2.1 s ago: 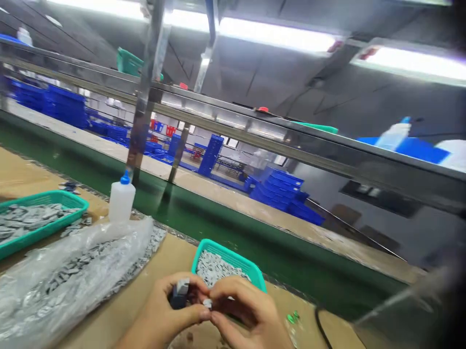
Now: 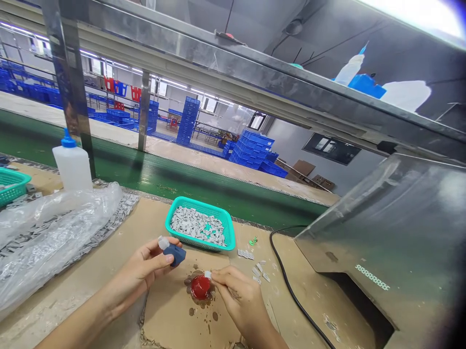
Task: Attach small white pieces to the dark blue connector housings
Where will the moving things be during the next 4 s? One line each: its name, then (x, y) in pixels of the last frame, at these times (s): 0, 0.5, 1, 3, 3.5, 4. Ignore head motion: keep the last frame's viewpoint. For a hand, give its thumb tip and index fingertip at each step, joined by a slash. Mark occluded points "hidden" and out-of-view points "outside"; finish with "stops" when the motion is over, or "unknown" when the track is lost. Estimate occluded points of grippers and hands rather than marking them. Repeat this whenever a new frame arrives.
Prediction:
dark blue connector housing with grey tip: (173, 252) (185, 270) (183, 267) (132, 161) stops
small white plastic piece: (208, 274) (198, 269) (190, 272) hidden hidden hidden
left hand: (175, 251)/(179, 241) (186, 278)/(185, 265) (188, 282)/(186, 266) unknown
right hand: (216, 277)/(206, 279) (205, 273)/(199, 270) (194, 287)/(184, 271) unknown

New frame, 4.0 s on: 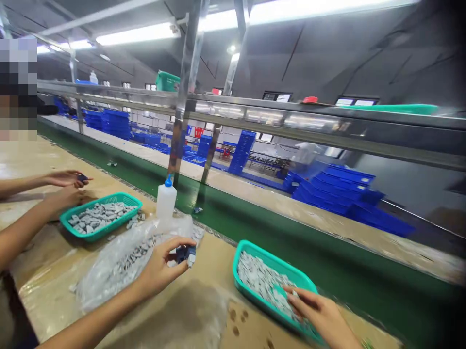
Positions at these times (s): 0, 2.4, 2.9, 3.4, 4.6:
dark blue connector housing with grey tip: (183, 254) (150, 196) (185, 243) (251, 331) outside
left hand: (188, 261)/(195, 247) (153, 198)/(149, 199) unknown

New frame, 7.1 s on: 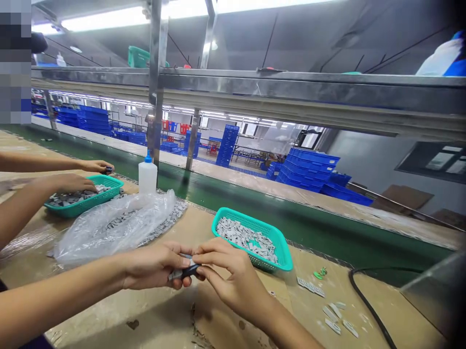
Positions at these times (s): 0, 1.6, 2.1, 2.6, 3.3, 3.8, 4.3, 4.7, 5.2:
dark blue connector housing with grey tip: hidden (188, 264) (186, 264) (228, 248) (215, 269) (226, 288) (228, 293) (230, 290) (223, 278)
small white plastic piece: hidden hidden hidden (250, 257) (246, 281) (251, 299) (254, 307) (265, 299) (261, 299)
left hand: (198, 265)/(208, 262) (145, 179)/(145, 177) (195, 270)/(195, 265) (251, 266)/(243, 239) (253, 276)/(236, 277) (264, 297)/(249, 300) (260, 307)/(251, 299) (241, 288)/(236, 270) (238, 283)/(236, 258)
right hand: (201, 266)/(189, 263) (249, 239)/(247, 241) (266, 239)/(264, 244) (251, 256)/(250, 256) (281, 288)/(277, 297) unknown

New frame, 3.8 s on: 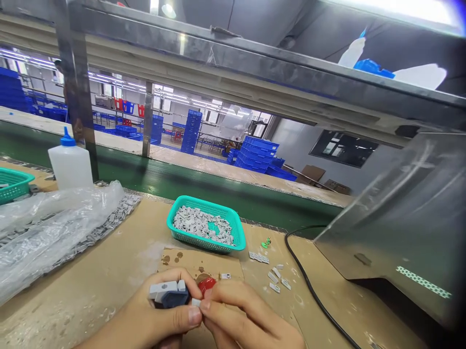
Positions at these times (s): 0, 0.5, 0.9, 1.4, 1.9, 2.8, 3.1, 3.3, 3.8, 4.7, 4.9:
dark blue connector housing with grey tip: (170, 295) (175, 295) (182, 285) (175, 274) (175, 262) (182, 273) (181, 273) (181, 274) (165, 255) (158, 182) (166, 183)
small white plastic piece: (196, 303) (202, 305) (217, 285) (214, 285) (215, 270) (196, 268) (190, 271) (188, 272) hidden hidden hidden
left hand: (210, 301)/(196, 302) (208, 306)/(201, 295) (191, 284)/(190, 259) (189, 278)/(190, 247) (182, 268)/(189, 252) (190, 283)/(188, 269) (190, 283)/(189, 266) (189, 278)/(193, 266) (174, 244)/(179, 226) (164, 175)/(161, 175) (173, 181)/(169, 176)

